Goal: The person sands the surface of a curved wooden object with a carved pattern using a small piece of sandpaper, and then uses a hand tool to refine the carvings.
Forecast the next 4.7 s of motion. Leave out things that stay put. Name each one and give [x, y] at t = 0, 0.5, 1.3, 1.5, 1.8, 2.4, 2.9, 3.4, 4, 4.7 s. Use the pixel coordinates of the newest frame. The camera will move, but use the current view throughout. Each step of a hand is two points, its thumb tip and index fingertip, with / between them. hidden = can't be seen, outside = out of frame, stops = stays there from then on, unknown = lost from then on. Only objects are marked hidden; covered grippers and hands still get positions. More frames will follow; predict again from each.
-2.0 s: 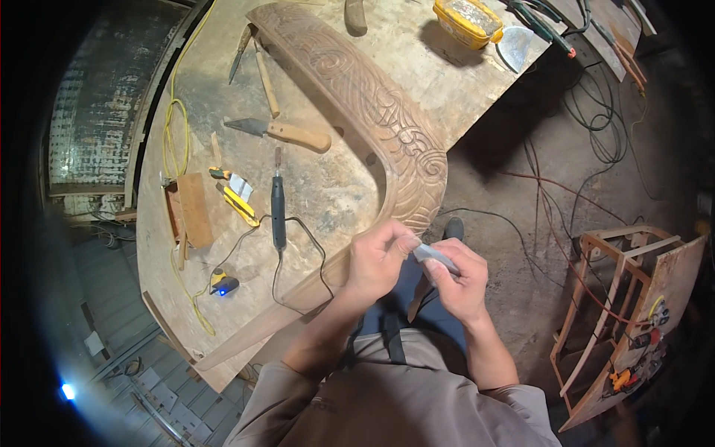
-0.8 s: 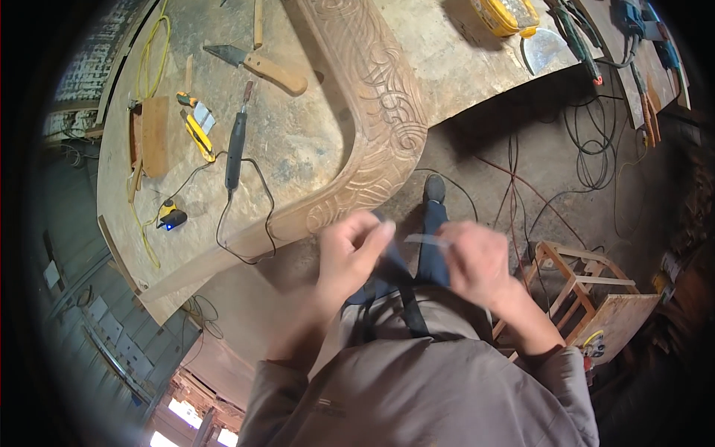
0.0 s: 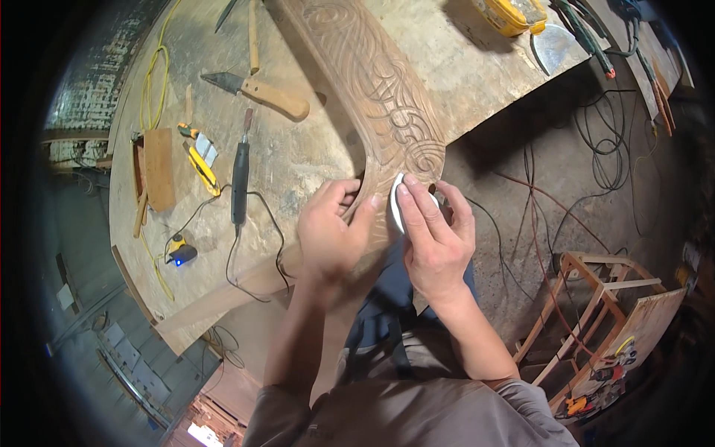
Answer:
folded white sandpaper disc: [398, 203] [391, 187] [389, 193] [387, 191] [386, 193] [390, 209] [389, 187] [468, 235] [435, 174] [418, 172]
left hand: [374, 198]/[365, 185] [372, 204]/[361, 180] [368, 203]/[359, 180] [367, 203]/[359, 179] [366, 202]/[358, 179] [368, 200]/[361, 179] [366, 199]/[358, 177] [366, 203]/[357, 179] [374, 174]/[359, 158] [367, 170]/[352, 155]
right hand: [410, 216]/[405, 190] [396, 213]/[398, 179] [397, 220]/[399, 181] [396, 220]/[397, 181] [393, 219]/[398, 180] [397, 228]/[398, 190] [393, 212]/[397, 175] [456, 243]/[476, 213] [430, 204]/[441, 168] [399, 205]/[428, 159]

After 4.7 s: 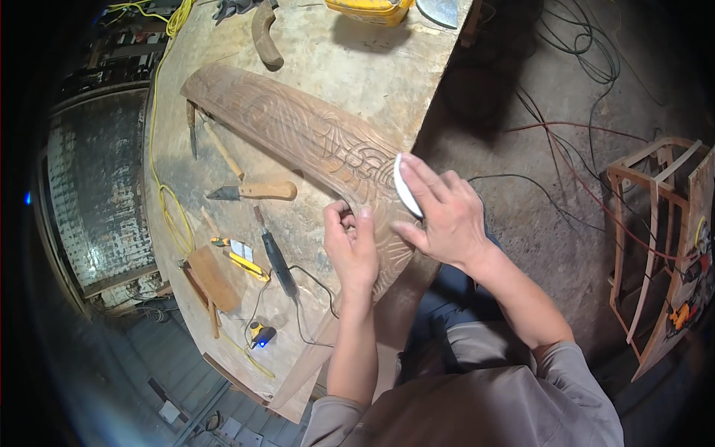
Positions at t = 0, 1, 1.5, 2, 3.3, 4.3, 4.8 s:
folded white sandpaper disc: [406, 188] [392, 207] [388, 201] [398, 210] [417, 232] [485, 214] [313, 226]
left hand: [366, 209]/[349, 202] [347, 110]/[335, 94] [343, 109]/[333, 95] [341, 109]/[332, 97] [336, 110]/[328, 100] [327, 161]/[313, 141] [316, 281]/[310, 276]
right hand: [407, 222]/[406, 172] [390, 230]/[393, 191] [385, 231]/[390, 189] [394, 232]/[405, 195] [420, 237]/[426, 215] [487, 222]/[481, 206] [329, 256]/[307, 233]

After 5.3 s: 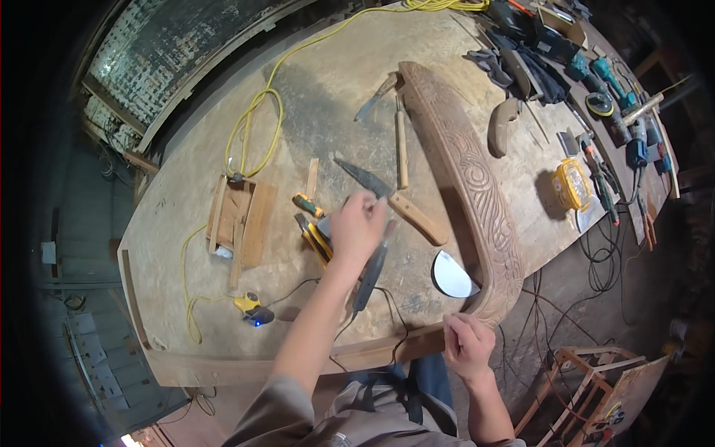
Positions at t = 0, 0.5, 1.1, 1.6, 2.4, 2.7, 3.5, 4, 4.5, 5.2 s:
carving chisel with long wooden handle: [401, 145] [397, 138] [494, 351] [499, 376] [494, 354] [496, 346] [516, 344] [516, 341] [507, 340] [501, 341]
left hand: [382, 204]/[371, 199] [399, 166]/[389, 169] [462, 333]/[463, 316] [494, 345]/[491, 339] [486, 314]/[487, 299] [469, 324]/[494, 304] stops
right hand: [448, 323]/[447, 316] [456, 331]/[458, 324] [479, 359]/[475, 345] [469, 384]/[471, 371] [476, 363]/[484, 345] [477, 354]/[487, 335] [494, 358]/[508, 332] [497, 359]/[506, 334] [487, 355]/[494, 335] [480, 353]/[494, 332]

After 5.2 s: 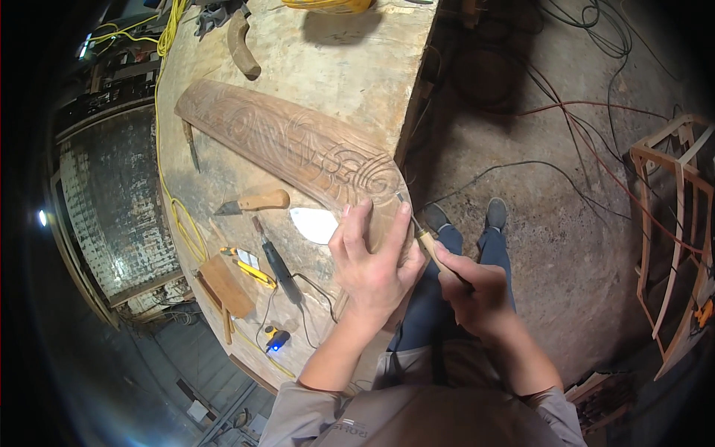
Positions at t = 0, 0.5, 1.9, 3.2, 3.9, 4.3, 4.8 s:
carving chisel with long wooden handle: [440, 260] [441, 262] [523, 292] [468, 75] [445, 73] [407, 67] [494, 107]
left hand: [408, 243]/[407, 206] [408, 244]/[405, 206] [408, 233]/[394, 196] [394, 239]/[339, 208] stops
right hand: [447, 277]/[436, 245] [441, 276]/[435, 247] [511, 264]/[512, 242] [423, 122]/[422, 117] [405, 126]/[409, 128] [383, 126]/[390, 126] [444, 124]/[445, 129]

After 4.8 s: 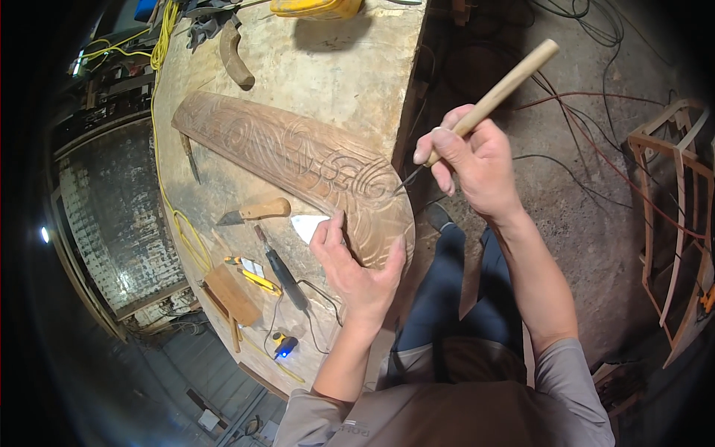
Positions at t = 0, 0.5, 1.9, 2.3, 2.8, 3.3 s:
carving chisel with long wooden handle: [484, 107] [420, 77] [247, 265] [214, 205] stops
black corded rotary tool: [287, 278] [287, 278] [287, 278] [287, 278] [308, 328] [535, 239]
left hand: [395, 239]/[338, 211] [397, 239]/[340, 210] [266, 227]/[275, 223] [262, 201]/[254, 208] [330, 329]/[316, 314] [461, 293]/[447, 274]
right hand: [437, 125]/[438, 130] [394, 124]/[397, 122] [368, 274]/[356, 252] [397, 282]/[389, 271] [328, 350]/[315, 312] [528, 256]/[528, 225]

